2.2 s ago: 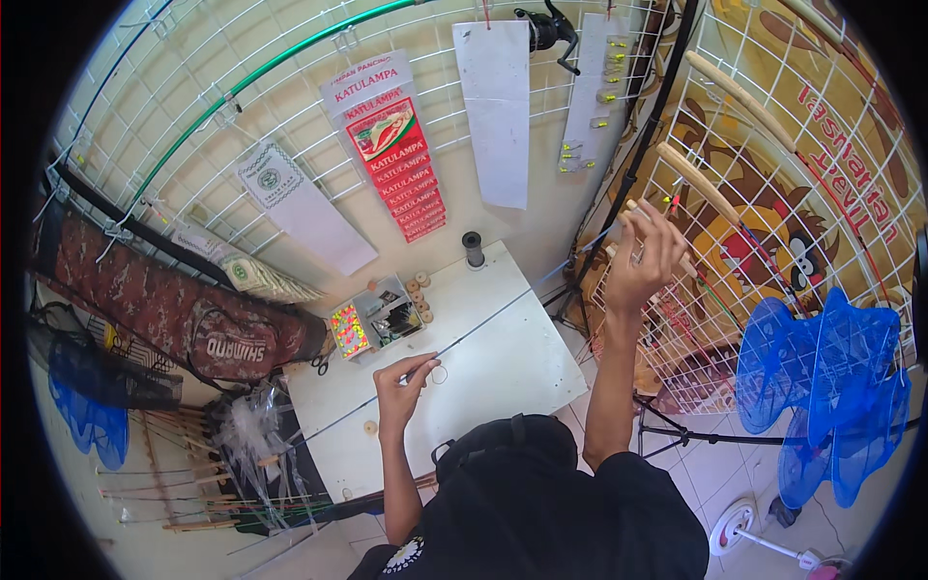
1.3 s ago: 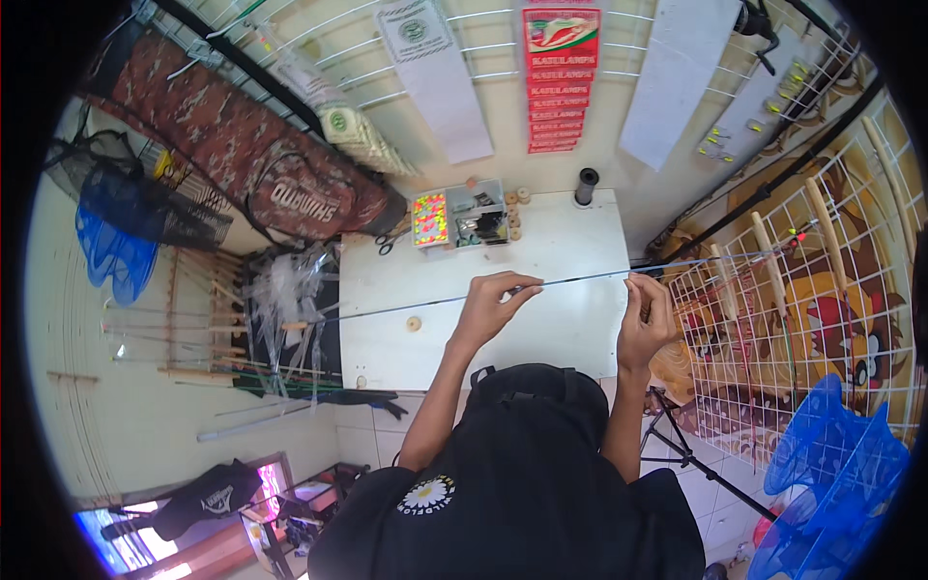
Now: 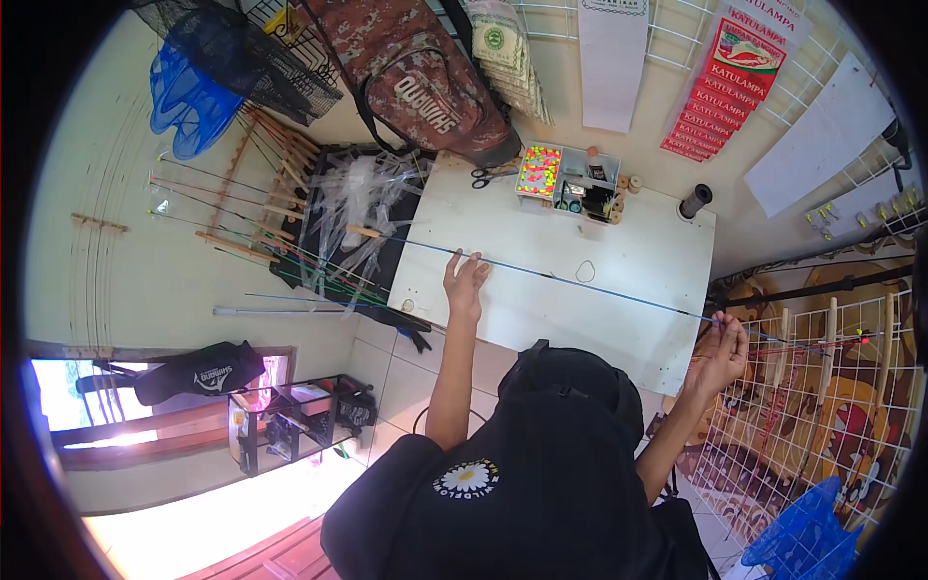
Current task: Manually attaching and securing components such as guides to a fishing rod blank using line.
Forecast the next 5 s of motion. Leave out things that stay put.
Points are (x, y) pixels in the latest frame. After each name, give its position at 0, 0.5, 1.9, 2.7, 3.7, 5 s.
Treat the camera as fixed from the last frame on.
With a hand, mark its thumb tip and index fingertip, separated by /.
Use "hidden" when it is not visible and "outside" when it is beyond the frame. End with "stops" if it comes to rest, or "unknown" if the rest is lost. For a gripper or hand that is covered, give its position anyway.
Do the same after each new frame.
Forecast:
thin blue fishing rod with wooden handle: (563, 280) (551, 274) (549, 260) (556, 267) (564, 269) (564, 269)
left hand: (474, 257)/(461, 252) (486, 259)/(469, 252) (483, 266)/(455, 250) (515, 286)/(502, 264) (633, 346)/(635, 341) (528, 174)/(528, 168)
right hand: (735, 325)/(732, 321) (761, 335)/(758, 329) (673, 288)/(671, 287) (665, 296)/(666, 297) (634, 341)/(649, 334) (653, 321)/(656, 323)

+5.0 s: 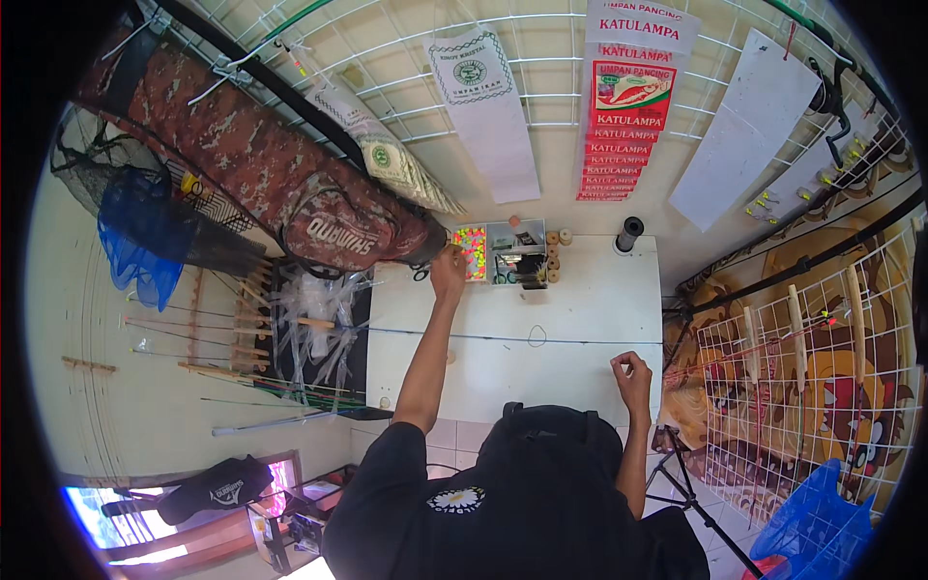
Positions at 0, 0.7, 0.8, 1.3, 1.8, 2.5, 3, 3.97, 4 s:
small yellow fishing float: hidden hidden hidden (588, 343) (586, 360) (589, 361) (592, 372) (606, 355) (609, 356)
left hand: (461, 255)/(460, 249) (461, 255)/(460, 251) (461, 254)/(460, 251) (577, 341)/(577, 333) (587, 363)/(585, 354) (587, 364)/(586, 356) (590, 374)/(592, 359) (593, 348)/(589, 345) (592, 345)/(588, 343)

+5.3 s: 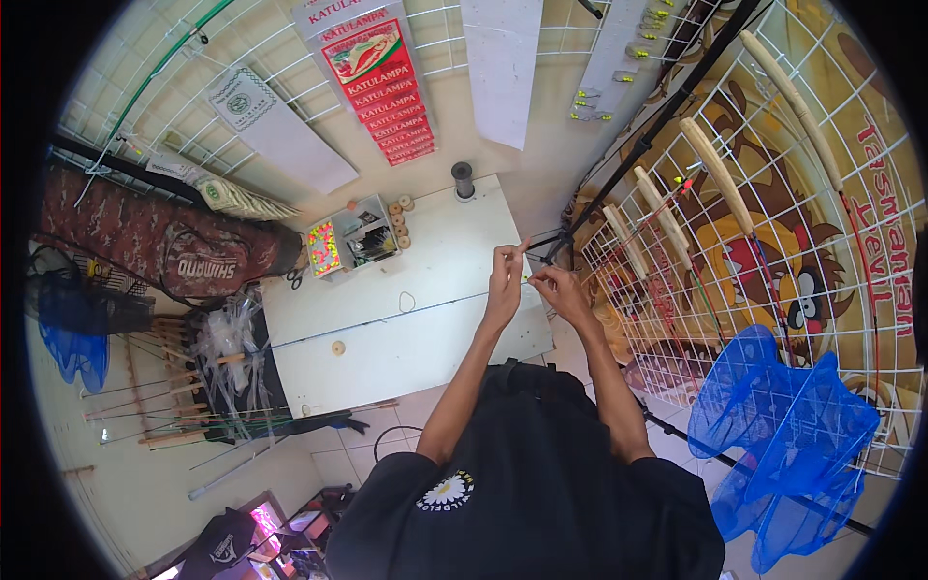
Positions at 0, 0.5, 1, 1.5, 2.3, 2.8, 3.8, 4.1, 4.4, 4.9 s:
small yellow fishing float: (531, 280) hidden hidden hidden hidden hidden hidden (502, 295) (521, 289) (533, 287)
left hand: (518, 254)/(517, 253) (532, 265)/(528, 268) (521, 265)/(520, 272) (516, 262)/(516, 269) (521, 273)/(521, 261) (526, 280)/(518, 261) (524, 276)/(518, 260) (511, 265)/(502, 249) (503, 254)/(493, 236) (479, 243)/(465, 225)

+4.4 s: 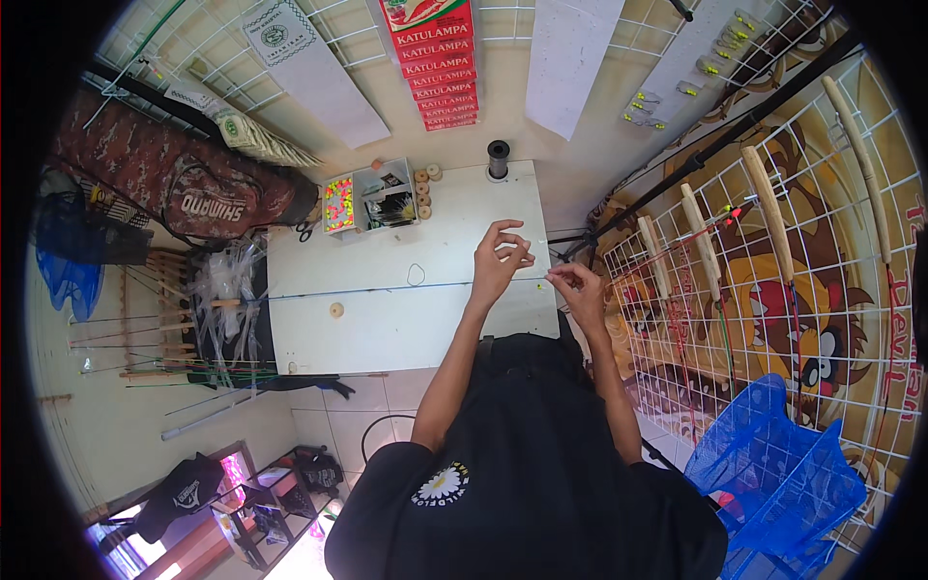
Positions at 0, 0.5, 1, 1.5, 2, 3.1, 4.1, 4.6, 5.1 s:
small yellow fishing float: (539, 286) (552, 286) (563, 287) (575, 287) hidden (581, 286) hidden hidden (560, 348)
left hand: (529, 246)/(522, 226) (507, 230)/(495, 208) (480, 222)/(464, 202) (477, 222)/(462, 202) unknown
right hand: (549, 277)/(555, 268) (569, 275)/(569, 276) (575, 275)/(574, 274) (573, 278)/(565, 275) (578, 277)/(569, 279) (582, 275)/(577, 274) (529, 311)/(524, 303) (524, 354)/(524, 350) (530, 375)/(535, 373)

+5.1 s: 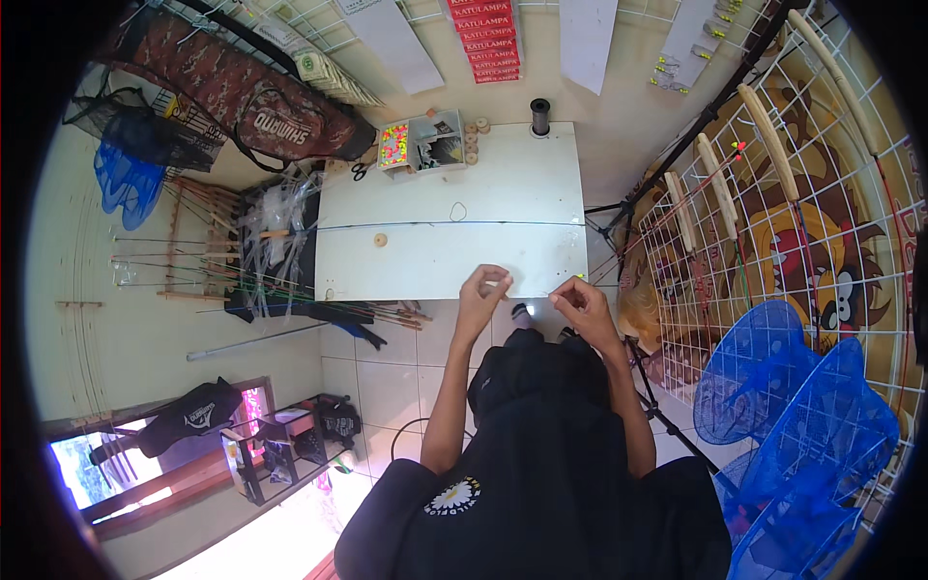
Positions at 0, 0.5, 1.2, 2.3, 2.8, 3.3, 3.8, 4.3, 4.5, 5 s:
small yellow fishing float: (581, 275) (551, 184) stops
left hand: (510, 281)/(505, 277) (439, 238)/(436, 229) (435, 231)/(434, 228) (379, 230)/(376, 230) (460, 232)/(467, 217) (466, 236)/(463, 231) (440, 222)/(437, 221) (413, 218)/(409, 220) (406, 218)/(403, 220) (398, 219)/(394, 222)
right hand: (552, 299)/(556, 301) (535, 257)/(538, 259) (487, 234)/(492, 240) (536, 248)/(538, 244) (531, 249)/(536, 246) (534, 254)/(538, 251) (536, 252)/(540, 249) (551, 243)/(553, 242) (553, 242)/(555, 240) (555, 240)/(561, 237)

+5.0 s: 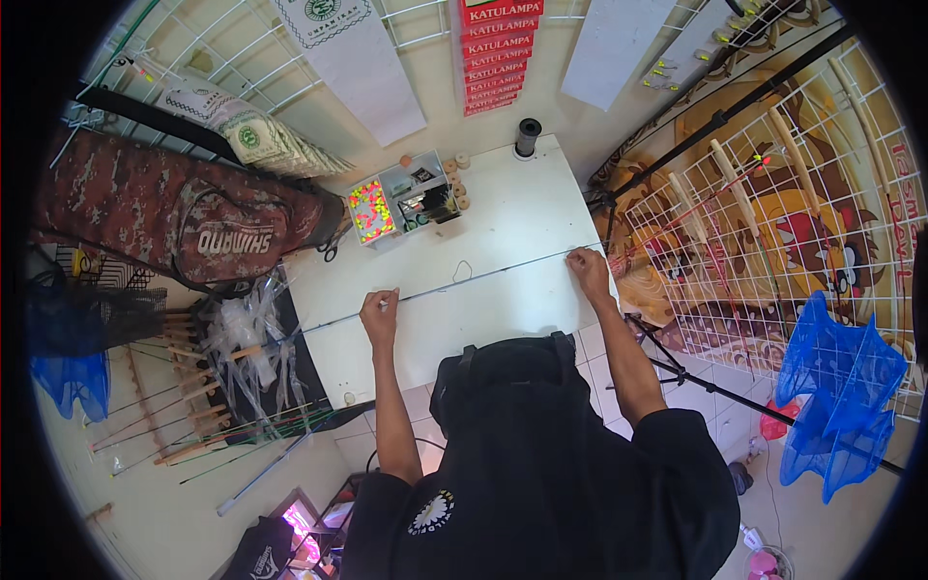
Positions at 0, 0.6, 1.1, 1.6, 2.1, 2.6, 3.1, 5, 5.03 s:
thin blue fishing rod with wooden handle: (452, 284) (452, 284) (452, 284) (452, 284) (451, 285) (454, 289) (468, 295) (459, 300) (459, 301)
small yellow fishing float: hidden hidden hidden (634, 231) (634, 240) (638, 250) (696, 249) (720, 232) (719, 233)
left hand: (396, 291)/(392, 295) (398, 299)/(393, 303) (396, 300)/(391, 304) (394, 304)/(389, 308) (392, 303)/(388, 306) (410, 264)/(403, 254) (606, 284)/(603, 261) (583, 278)/(570, 273) (583, 278)/(570, 274)
right hand: (568, 261)/(572, 257) (590, 258)/(591, 248) (585, 257)/(589, 254) (589, 252)/(589, 248) (587, 254)/(587, 250) (599, 259)/(599, 256) (622, 270)/(620, 263) (639, 269)/(641, 257) (639, 269)/(641, 257)

